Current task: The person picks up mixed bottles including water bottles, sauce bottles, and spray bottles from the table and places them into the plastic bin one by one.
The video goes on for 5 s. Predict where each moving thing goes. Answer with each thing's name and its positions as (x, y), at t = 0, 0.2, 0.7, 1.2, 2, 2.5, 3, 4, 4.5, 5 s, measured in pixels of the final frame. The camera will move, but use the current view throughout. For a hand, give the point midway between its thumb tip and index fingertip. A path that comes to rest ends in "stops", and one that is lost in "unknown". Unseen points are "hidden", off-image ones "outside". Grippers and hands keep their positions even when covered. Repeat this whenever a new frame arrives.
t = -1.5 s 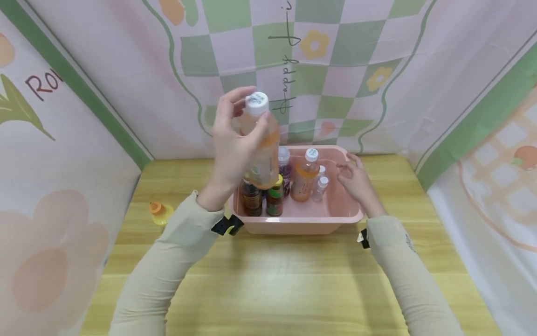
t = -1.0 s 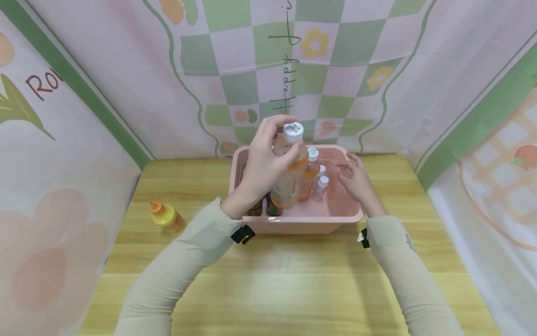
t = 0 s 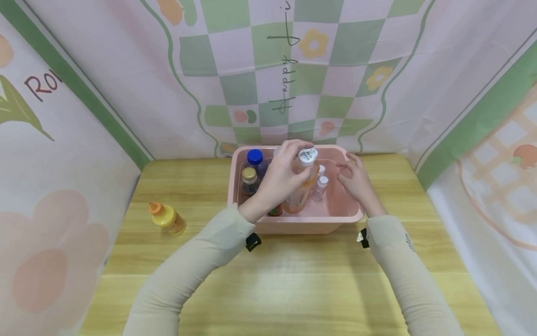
clear orange-label bottle with white cap: (301, 183) (301, 183) (298, 189) stops
left hand: (324, 157) (324, 158) (320, 163) (318, 168) (316, 172) (316, 172) (317, 172) (315, 172) (313, 174) (309, 176)

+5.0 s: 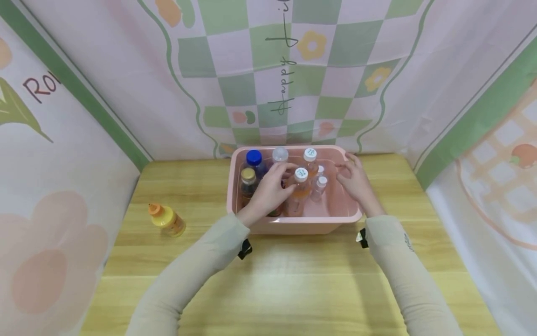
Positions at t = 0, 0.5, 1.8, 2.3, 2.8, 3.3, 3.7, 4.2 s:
left hand: (308, 177) (294, 175) (213, 161) (194, 176) (179, 193) (175, 198) (172, 201) (172, 203)

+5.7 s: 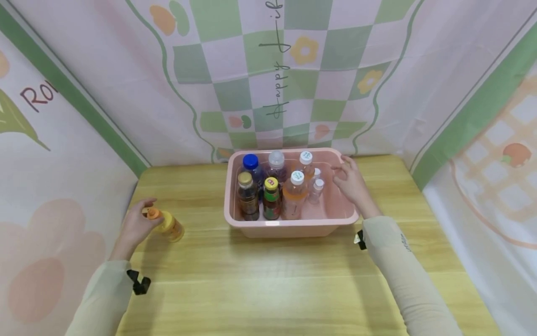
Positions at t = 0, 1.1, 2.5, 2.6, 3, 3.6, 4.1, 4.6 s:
yellow squeeze bottle with orange cap: (168, 225) (169, 224) (171, 187) (173, 185) (184, 178) (201, 172) (228, 175) (254, 180)
left hand: (170, 208) (171, 209) (168, 167) (170, 164) (179, 155) (203, 148) (232, 149) (264, 154)

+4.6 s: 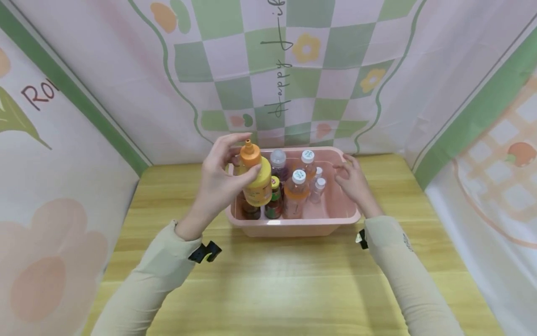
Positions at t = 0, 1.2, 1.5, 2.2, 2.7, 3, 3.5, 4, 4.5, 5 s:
yellow squeeze bottle with orange cap: (256, 178) (315, 191) (323, 195) (324, 191) (323, 196) (323, 198) stops
left hand: (266, 152) (337, 166) (343, 172) (346, 169) (343, 178) (344, 181) (343, 183) (342, 183) (342, 187) (342, 189)

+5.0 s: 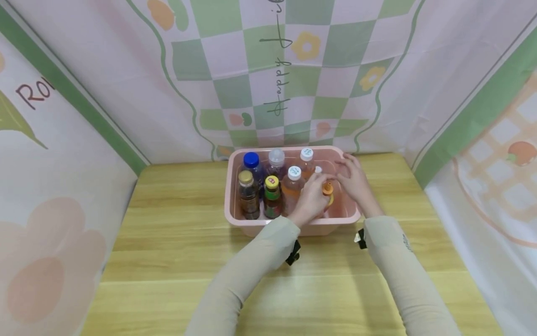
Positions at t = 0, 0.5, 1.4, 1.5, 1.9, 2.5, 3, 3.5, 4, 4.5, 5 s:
yellow squeeze bottle with orange cap: (327, 198) (326, 199) (325, 198) (325, 198) (324, 197) (323, 196) (321, 197) (318, 198) stops
left hand: (342, 188) (339, 189) (338, 190) (338, 190) (337, 188) (338, 183) (346, 178) (351, 174) (343, 162) (319, 154) (280, 145)
right hand: (349, 167) (349, 168) (348, 168) (349, 168) (348, 168) (349, 168) (349, 168) (350, 167) (349, 166) (352, 166) (365, 159)

